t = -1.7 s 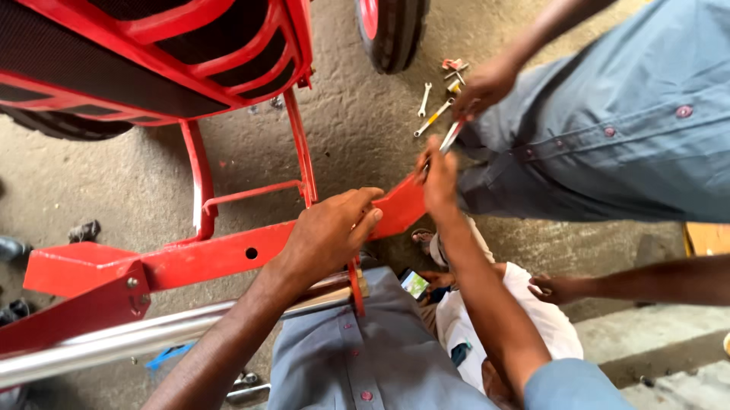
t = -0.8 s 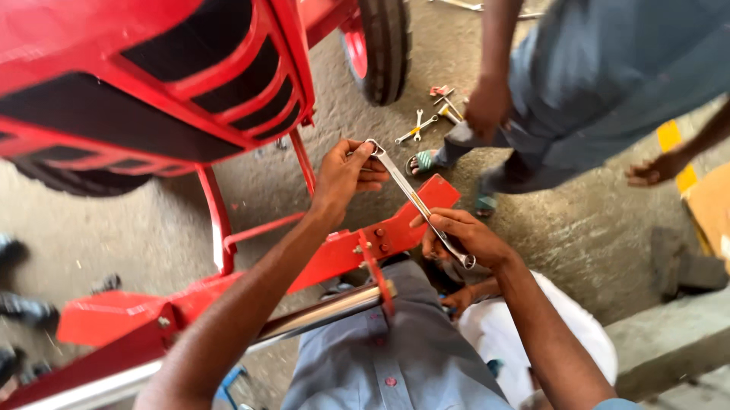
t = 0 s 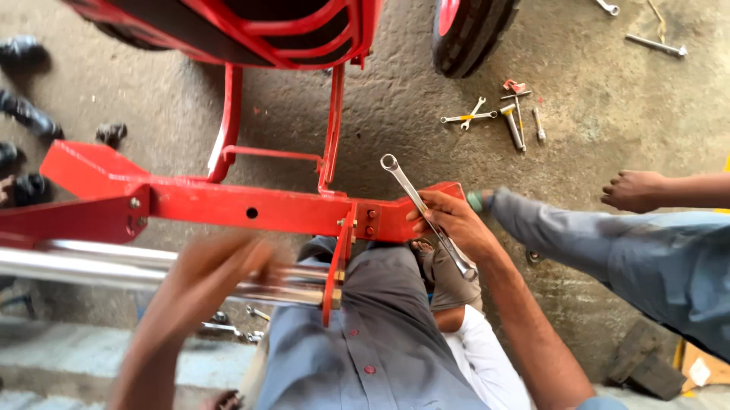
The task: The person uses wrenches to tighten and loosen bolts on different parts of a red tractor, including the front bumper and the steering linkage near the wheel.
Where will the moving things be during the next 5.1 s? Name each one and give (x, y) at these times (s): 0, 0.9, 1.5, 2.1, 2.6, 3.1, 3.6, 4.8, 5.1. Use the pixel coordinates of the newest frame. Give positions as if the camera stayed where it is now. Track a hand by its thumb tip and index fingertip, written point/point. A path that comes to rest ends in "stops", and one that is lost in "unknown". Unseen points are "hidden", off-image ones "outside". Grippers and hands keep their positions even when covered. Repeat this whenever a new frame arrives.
long silver double-ended ring wrench: (428, 216) (422, 236) (417, 203) (423, 241) (425, 207) (437, 257) (421, 214) (404, 276) (417, 260)
left hand: (254, 257)/(264, 278) (368, 229)/(369, 212) (371, 234)/(362, 222) (378, 221)/(372, 222) (396, 222)/(381, 230) (368, 223)/(369, 221) (372, 232)/(364, 227) stops
right hand: (427, 211)/(413, 197) (405, 236)/(413, 236) (394, 218)/(398, 214) (403, 240)/(412, 238) (430, 214)/(430, 230) (403, 242)/(414, 248) (390, 232)/(397, 229) (385, 252)/(385, 264) (393, 245)/(398, 251)

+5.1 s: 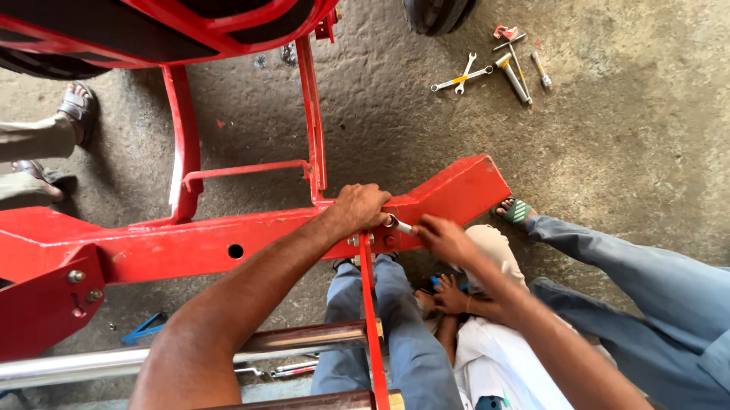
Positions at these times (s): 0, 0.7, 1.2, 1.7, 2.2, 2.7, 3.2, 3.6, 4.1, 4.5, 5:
long silver double-ended ring wrench: (445, 244) (451, 224) (408, 283) (449, 191) (426, 270) (449, 228) (450, 215) (406, 274) (441, 185) (416, 272) (441, 186)
right hand: (415, 229)/(421, 235) (425, 219)/(421, 220) (398, 248)/(400, 257) (416, 209)/(422, 205) (409, 283)/(413, 241) (410, 218)/(424, 219) (412, 221)/(424, 218) (406, 239)/(409, 248) (407, 205)/(428, 197) (402, 245)/(404, 257) (406, 207)/(430, 199)

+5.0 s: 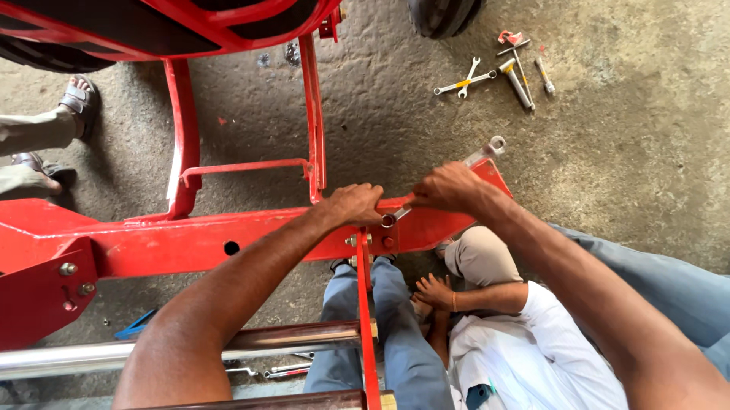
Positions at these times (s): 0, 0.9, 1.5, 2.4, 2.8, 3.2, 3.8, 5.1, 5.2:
long silver double-ended ring wrench: (443, 184) (422, 273) (463, 212) (463, 206) (451, 256) (428, 277) (461, 242) (461, 252) (466, 237)
left hand: (389, 223)/(372, 201) (379, 210)/(373, 207) (385, 209)/(378, 209) (384, 210)/(378, 211) (384, 210)/(378, 210) (381, 217)/(375, 216) (385, 216)/(380, 215) stops
right hand: (409, 207)/(432, 199) (413, 253)/(411, 273) (434, 217)/(439, 218) (430, 221)/(443, 211) (423, 244)/(437, 242) (421, 255)/(417, 271) (432, 234)/(445, 240) (437, 238)/(450, 251) (434, 228)/(450, 236)

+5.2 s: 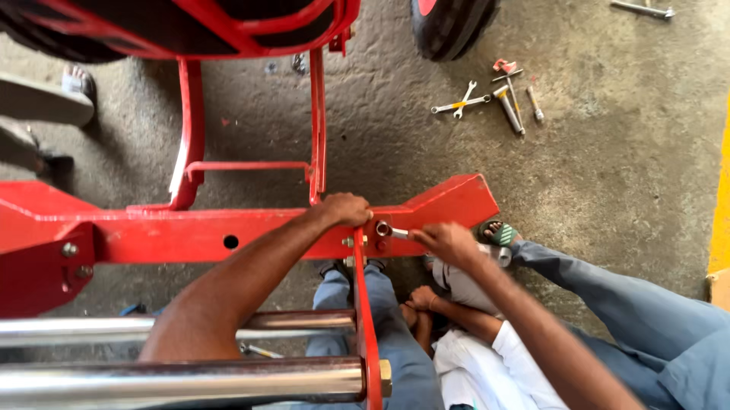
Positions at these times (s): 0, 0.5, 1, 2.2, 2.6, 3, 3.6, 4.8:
long silver double-ended ring wrench: (443, 243) (436, 198) (440, 204) (443, 209) (443, 217) (450, 243) (440, 228) (434, 295)
left hand: (370, 215)/(365, 214) (375, 225)/(358, 215) (363, 215)/(363, 215) (365, 217)/(363, 215) (367, 212)/(361, 207) (332, 225)/(332, 204) (344, 284)/(341, 258) (356, 249)/(361, 217)
right hand: (412, 231)/(428, 241) (407, 214)/(426, 211) (410, 217)/(425, 203) (414, 216)/(430, 201) (414, 221)/(427, 208) (421, 238)/(429, 239) (410, 243)/(420, 238) (407, 285)/(409, 277)

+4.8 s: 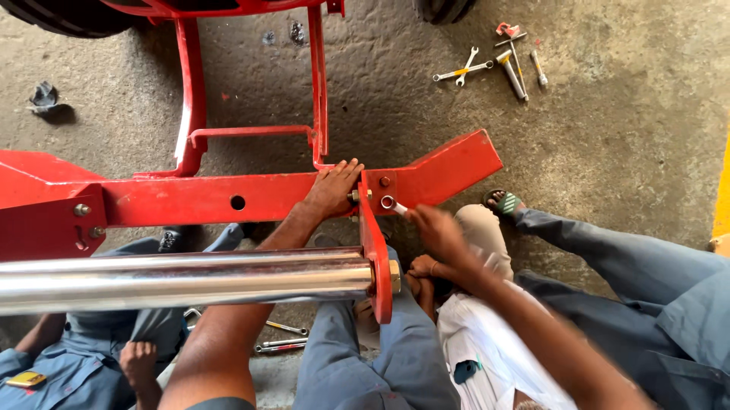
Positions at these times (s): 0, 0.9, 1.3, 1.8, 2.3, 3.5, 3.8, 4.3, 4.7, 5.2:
long silver double-ended ring wrench: (439, 233) (446, 174) (434, 232) (442, 197) (438, 165) (453, 205) (445, 208) (445, 186) (431, 133) (424, 136)
left hand: (357, 197)/(359, 164) (358, 246)/(347, 222) (390, 223)/(381, 194) (383, 200)/(367, 196) (380, 194)/(370, 194) (366, 190)/(381, 179) (369, 187)/(377, 180) (381, 181)/(372, 178) (384, 172)/(367, 167) (377, 175)/(363, 176)
right hand: (412, 226)/(412, 220) (405, 192)/(425, 186) (410, 211)/(416, 218) (409, 195)/(420, 197) (404, 183)/(419, 176) (436, 198)/(452, 204) (429, 199)/(444, 211) (431, 186)/(441, 186) (419, 146)/(431, 136) (423, 132)/(435, 128)

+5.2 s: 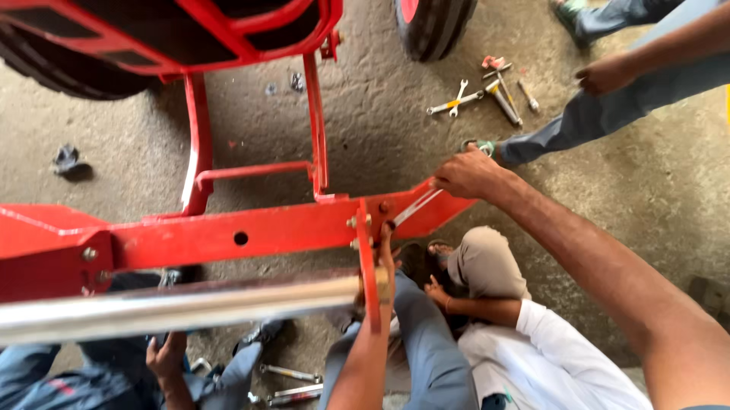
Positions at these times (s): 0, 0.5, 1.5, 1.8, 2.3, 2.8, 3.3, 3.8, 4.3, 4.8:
long silver double-ended ring wrench: (437, 191) (439, 206) (429, 211) (427, 211) (432, 232) (637, 269) (538, 159) outside outside outside
left hand: (386, 231)/(370, 228) (378, 241)/(372, 235) (426, 198)/(436, 204) (424, 199)/(432, 206) (423, 222)/(436, 225) (339, 341)/(337, 333) outside outside outside outside
right hand: (436, 188)/(449, 184) (450, 211)/(472, 196) (439, 205)/(472, 203) (438, 205)/(469, 204) (448, 232)/(466, 220) (535, 247)/(515, 219) (318, 381)/(296, 335) (235, 242)/(264, 205) unknown

